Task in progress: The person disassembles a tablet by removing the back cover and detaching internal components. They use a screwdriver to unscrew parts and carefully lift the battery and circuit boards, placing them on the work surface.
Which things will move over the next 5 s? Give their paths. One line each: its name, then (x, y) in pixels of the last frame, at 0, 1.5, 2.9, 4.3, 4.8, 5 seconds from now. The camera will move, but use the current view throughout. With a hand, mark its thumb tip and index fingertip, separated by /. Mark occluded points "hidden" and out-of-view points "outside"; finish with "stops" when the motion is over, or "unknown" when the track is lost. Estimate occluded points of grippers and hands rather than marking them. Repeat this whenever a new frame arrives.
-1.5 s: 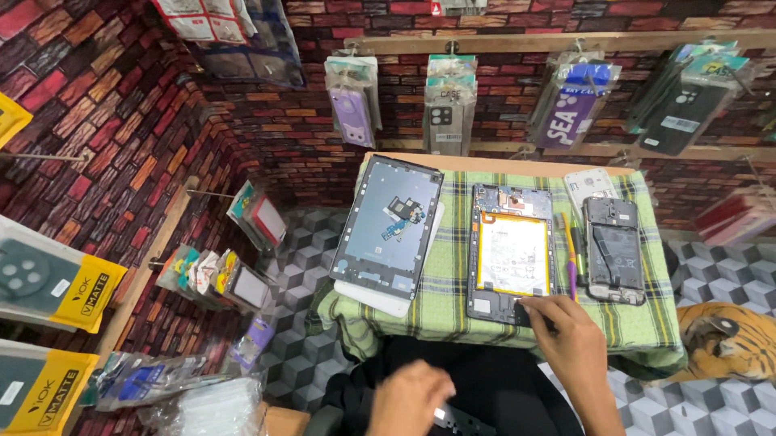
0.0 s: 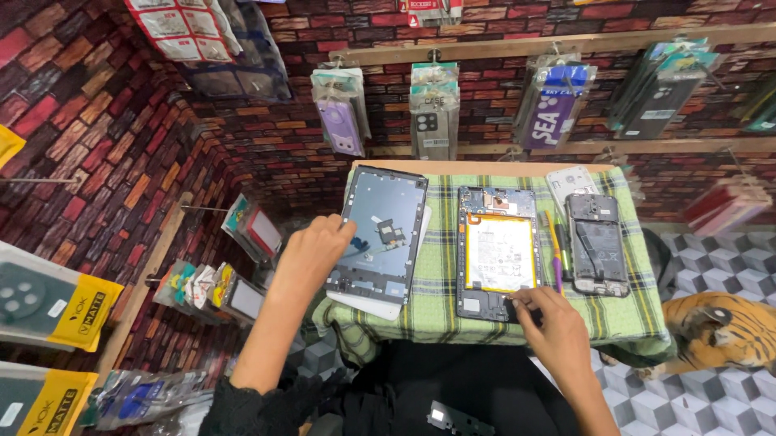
small blue circuit board: (356, 246) (500, 317) (508, 316) (498, 315) stops
left hand: (333, 239)/(339, 235) (473, 327)/(483, 319) (492, 324)/(492, 316) (487, 321)/(483, 309) stops
right hand: (516, 304)/(515, 295) (518, 327)/(520, 312) (537, 333)/(527, 318) (508, 327)/(509, 315) stops

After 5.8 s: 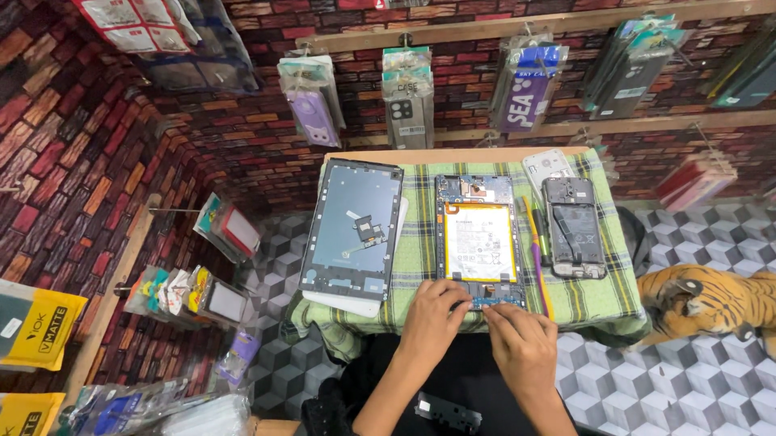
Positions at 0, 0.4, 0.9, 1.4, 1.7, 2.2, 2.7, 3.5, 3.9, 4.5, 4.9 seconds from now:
left hand: (467, 306)/(467, 298) (472, 308)/(476, 297) (472, 308)/(470, 295) (470, 306)/(471, 294) (472, 312)/(478, 307) (486, 326)/(482, 303) (488, 326)/(482, 308) (488, 329)/(481, 311) (487, 327)/(481, 307) (474, 323)/(475, 304) (447, 421)/(447, 381)
right hand: (491, 319)/(488, 306) (492, 321)/(489, 310) (493, 319)/(485, 301) (495, 341)/(498, 328) (518, 317)/(501, 301) (501, 306)/(496, 295) (506, 309)/(498, 296) (520, 330)/(498, 308) (519, 331)/(498, 306) (541, 339)/(532, 324) (456, 418)/(445, 383)

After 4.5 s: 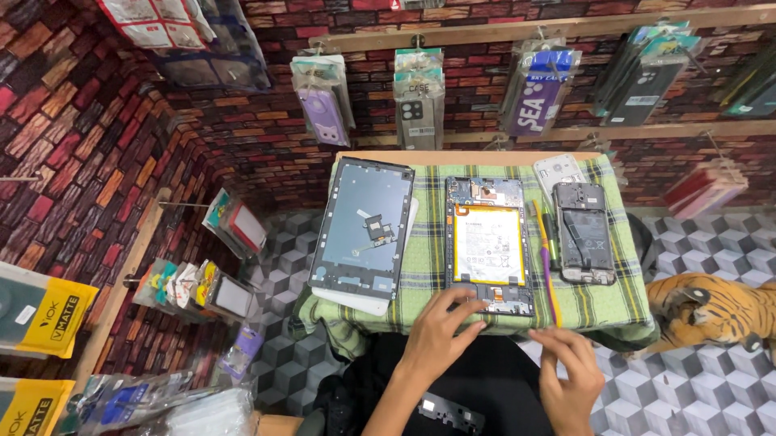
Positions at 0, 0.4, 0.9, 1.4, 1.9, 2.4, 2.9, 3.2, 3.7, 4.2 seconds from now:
black plastic cover strip: (451, 413) (453, 415) (459, 403) (484, 294) (482, 299) (488, 301) stops
green and black screwdriver: (552, 237) (552, 237) (552, 237) (552, 237) (552, 237) (552, 237) (551, 237) (557, 235) (518, 335) (614, 361)
left hand: (479, 327)/(481, 308) (448, 423)/(449, 384) (448, 404)/(445, 391) (466, 284)/(460, 270) (463, 296)/(460, 280) (465, 297)/(466, 290) (466, 294)/(467, 287) (465, 292)/(466, 278) (485, 320)/(482, 307) (405, 277)/(416, 266)
right hand: (546, 345)/(537, 330) (457, 421)/(447, 385) (473, 402)/(468, 369) (512, 306)/(513, 285) (511, 314)/(507, 301) (551, 298)/(543, 279) (556, 271)/(551, 254) (578, 271)/(575, 259) (573, 358)/(569, 346) (597, 356)/(633, 343)

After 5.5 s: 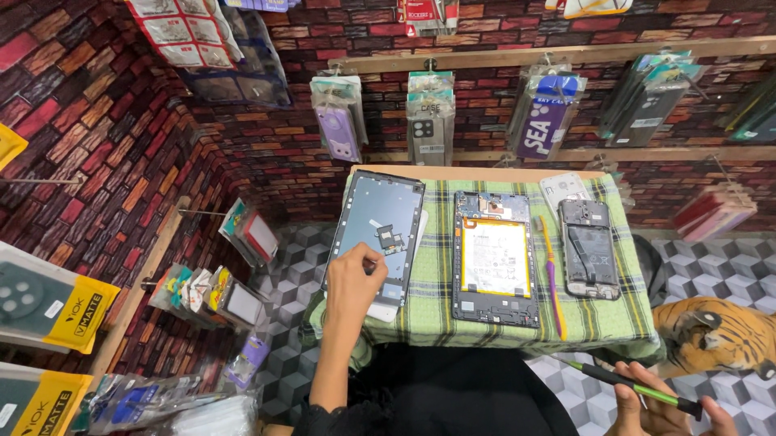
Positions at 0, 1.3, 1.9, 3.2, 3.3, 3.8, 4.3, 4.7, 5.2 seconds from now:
green and black screwdriver: (627, 384) (590, 391) (583, 391) (585, 408) (585, 409) (589, 409) (586, 412) (583, 412) (594, 270)
left hand: (382, 260)/(376, 260) (505, 367)/(492, 360) (491, 370)/(477, 361) (501, 374)/(488, 368) (502, 376)/(489, 370) (503, 378)/(488, 372) (503, 378)/(488, 371) (503, 377)/(491, 369) (490, 274)/(483, 259)
right hand: (623, 376)/(658, 374) (592, 385)/(611, 369) (582, 379)/(594, 375) (595, 392)/(609, 397) (589, 396)/(602, 396) (590, 396)/(602, 394) (592, 407)/(603, 399) (582, 412)/(599, 392) (599, 275)/(652, 278)

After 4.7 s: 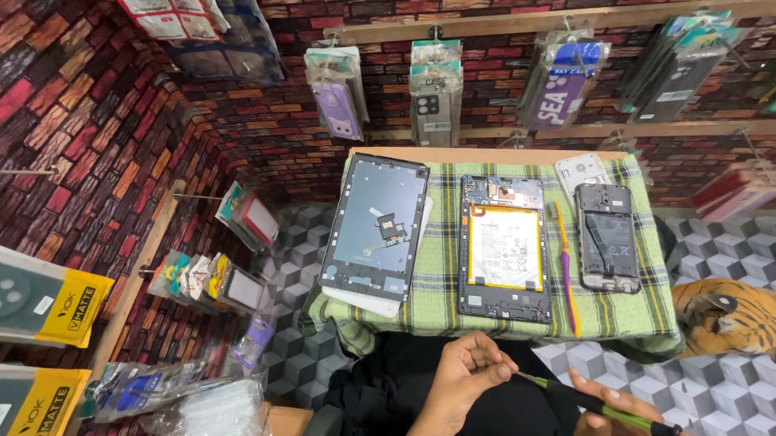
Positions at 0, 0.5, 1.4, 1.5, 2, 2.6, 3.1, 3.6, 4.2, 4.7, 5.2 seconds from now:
green and black screwdriver: (592, 402) (611, 259) (563, 202) (562, 202) (550, 200) (553, 199) (565, 199) (566, 198) (571, 198) (569, 199) (594, 196)
left hand: (510, 366)/(498, 358) (499, 261)/(492, 245) (489, 225)/(500, 214) (488, 225)/(500, 214) (488, 223)/(501, 211) (490, 223)/(502, 211) (492, 220)/(503, 209) (492, 220)/(505, 210) (493, 221)/(507, 210) (494, 222)/(507, 210) (501, 214)/(513, 206)
right hand: (590, 401)/(609, 381) (615, 263)/(674, 267) (555, 206)/(586, 187) (556, 207)/(586, 187) (551, 206)/(573, 183) (553, 205)/(579, 183) (555, 204)/(592, 183) (562, 204)/(598, 185) (566, 205)/(603, 184) (552, 209)/(598, 180) (568, 207)/(641, 180)

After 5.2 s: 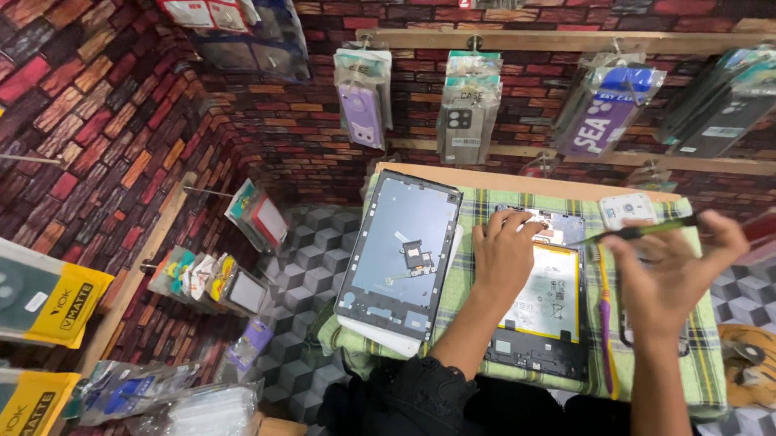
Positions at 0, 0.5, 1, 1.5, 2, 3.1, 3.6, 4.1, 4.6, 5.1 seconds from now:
green and black screwdriver: (637, 230) (471, 298) (467, 300) (558, 265) (647, 224) (641, 231) (646, 234) stops
left hand: (526, 235)/(539, 227) (531, 234)/(544, 229) (533, 236)/(546, 229) (544, 242)/(545, 227) (553, 232)/(551, 208) (554, 232)/(554, 228) (554, 231)/(554, 227) (555, 233)/(552, 228) stops
right hand: (605, 238)/(693, 218) (463, 305)/(499, 284) (460, 307)/(495, 298) (528, 272)/(619, 256) (616, 226)/(709, 229) (612, 236)/(702, 237) (616, 237)/(708, 240) (617, 240)/(708, 246) stops

